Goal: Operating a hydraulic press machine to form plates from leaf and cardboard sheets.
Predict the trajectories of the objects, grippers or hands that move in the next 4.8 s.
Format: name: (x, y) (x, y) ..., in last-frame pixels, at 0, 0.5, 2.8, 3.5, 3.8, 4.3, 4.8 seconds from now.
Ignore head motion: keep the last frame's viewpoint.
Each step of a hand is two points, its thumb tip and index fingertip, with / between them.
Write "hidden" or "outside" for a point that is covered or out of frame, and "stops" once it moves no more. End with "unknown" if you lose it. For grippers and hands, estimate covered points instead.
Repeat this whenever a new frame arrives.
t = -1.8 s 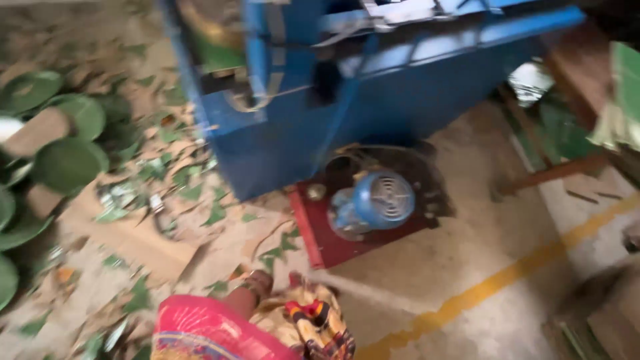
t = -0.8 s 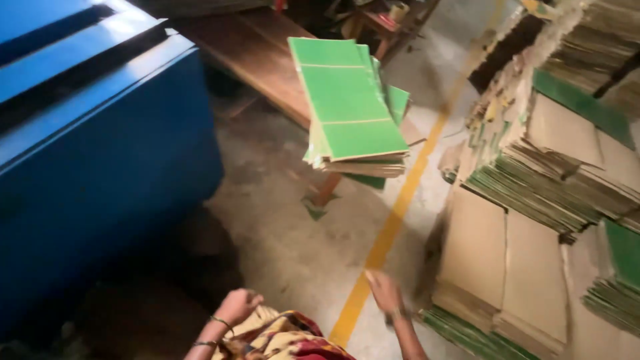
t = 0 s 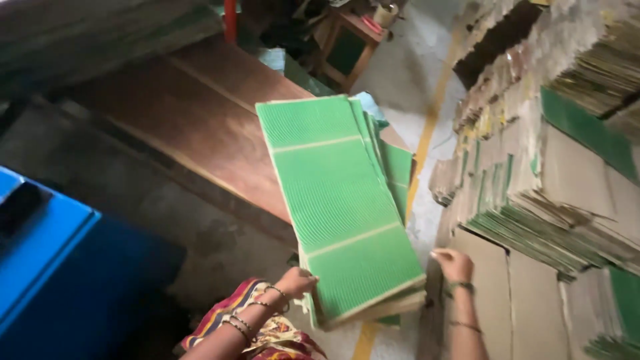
left hand: (317, 274)/(313, 279) (292, 201)/(290, 201) outside (40, 250)/(53, 249) outside outside outside
right hand: (431, 252)/(435, 250) (395, 219)/(402, 217) unknown

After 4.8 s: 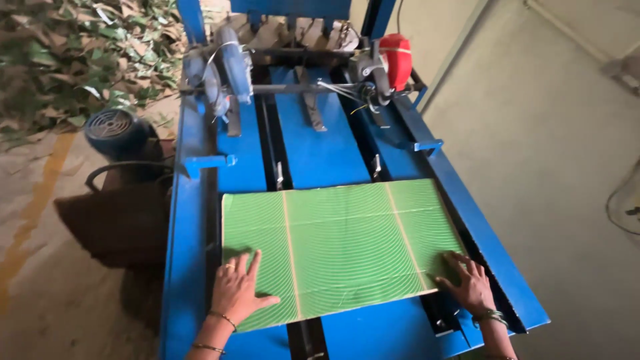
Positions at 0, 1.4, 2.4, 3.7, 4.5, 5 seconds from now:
green leaf-pattern cardboard sheet: (340, 250) (299, 123) stops
green leaf-pattern cardboard sheet: hidden hidden outside outside (319, 221) (327, 241)
left hand: (279, 302)/(259, 248) (248, 214)/(240, 192) outside outside/(230, 300) (208, 308)/(190, 279) (278, 287)/(258, 230)
right hand: (439, 278)/(448, 253) (432, 242)/(442, 227) outside outside (352, 184)/(355, 180) (396, 229)/(402, 203)

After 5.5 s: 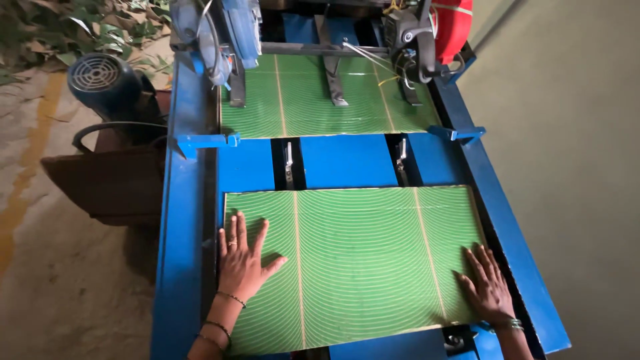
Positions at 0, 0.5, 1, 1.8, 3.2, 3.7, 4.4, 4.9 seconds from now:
green leaf-pattern cardboard sheet: (355, 265) (347, 234) (339, 200) hidden (319, 102) stops
green leaf-pattern cardboard sheet: hidden hidden hidden outside hidden outside (373, 244) (341, 275)
left hand: (284, 257)/(263, 218) (281, 221)/(261, 185) (298, 215)/(288, 197) outside unknown
right hand: (461, 275)/(470, 248) (450, 243)/(459, 219) (453, 224)/(464, 208) outside unknown

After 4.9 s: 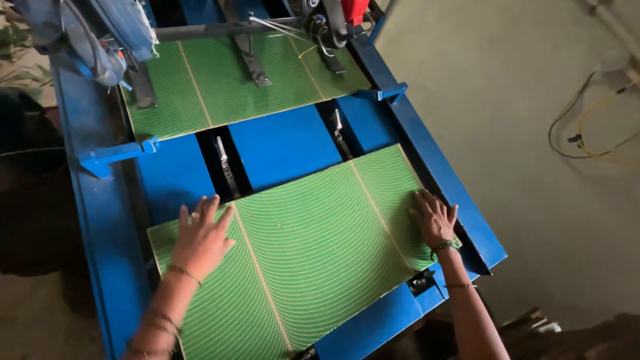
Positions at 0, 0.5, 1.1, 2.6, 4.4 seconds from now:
green leaf-pattern cardboard sheet: (305, 255) (312, 236) (283, 212) (240, 70) (240, 70)
left hand: (234, 242)/(230, 205) (272, 326)/(246, 257) (257, 291)/(234, 227) outside (192, 305)/(185, 283)
right hand: (410, 214)/(417, 194) (420, 230)/(429, 210) (407, 214)/(421, 188) outside unknown

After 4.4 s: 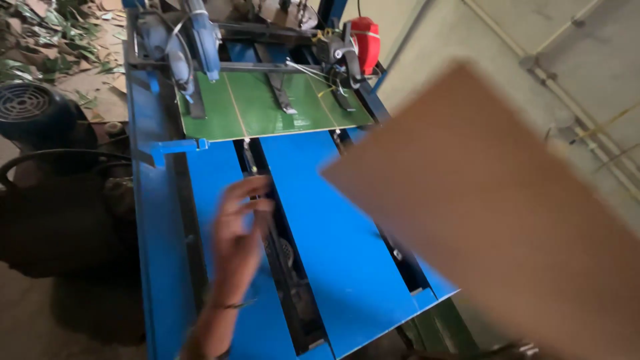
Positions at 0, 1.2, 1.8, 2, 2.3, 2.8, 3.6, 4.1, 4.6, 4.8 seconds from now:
green leaf-pattern cardboard sheet: hidden (328, 208) (324, 186) (318, 171) (308, 147) (293, 98) stops
green leaf-pattern cardboard sheet: hidden hidden hidden hidden hidden hidden outside outside (517, 196) (373, 168)
left hand: (267, 210)/(265, 193) (249, 280)/(239, 210) (242, 262)/(231, 193) (236, 244)/(228, 180) (229, 211)/(221, 155) (249, 206)/(253, 185) outside (408, 343)/(411, 338) (258, 256)/(256, 234) (196, 286)/(193, 264)

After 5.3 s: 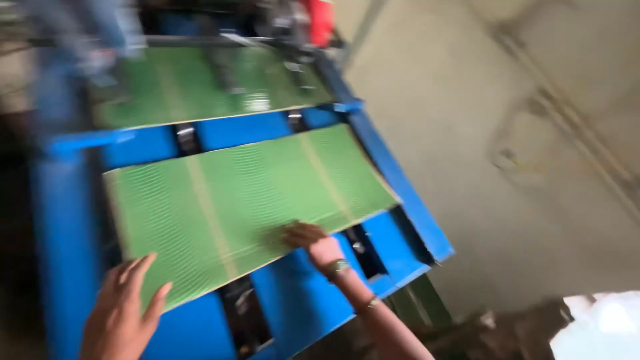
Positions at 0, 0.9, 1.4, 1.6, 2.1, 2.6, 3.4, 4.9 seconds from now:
green leaf-pattern cardboard sheet: (255, 205) (271, 170) (262, 154) (259, 149) (250, 115) (212, 91) stops
green leaf-pattern cardboard sheet: hidden hidden hidden hidden hidden hidden outside (414, 253)
left hand: (167, 281)/(152, 252) (188, 272)/(177, 198) (186, 270)/(176, 197) (186, 268)/(176, 195) (179, 224)/(167, 160) (170, 201)/(162, 175) outside (172, 240)/(161, 208)
right hand: (306, 247)/(289, 239) (355, 188)/(361, 163) (355, 188)/(360, 164) (355, 187)/(360, 163) (342, 156)/(346, 136) (361, 176)/(360, 163) outside (557, 308)/(545, 302)

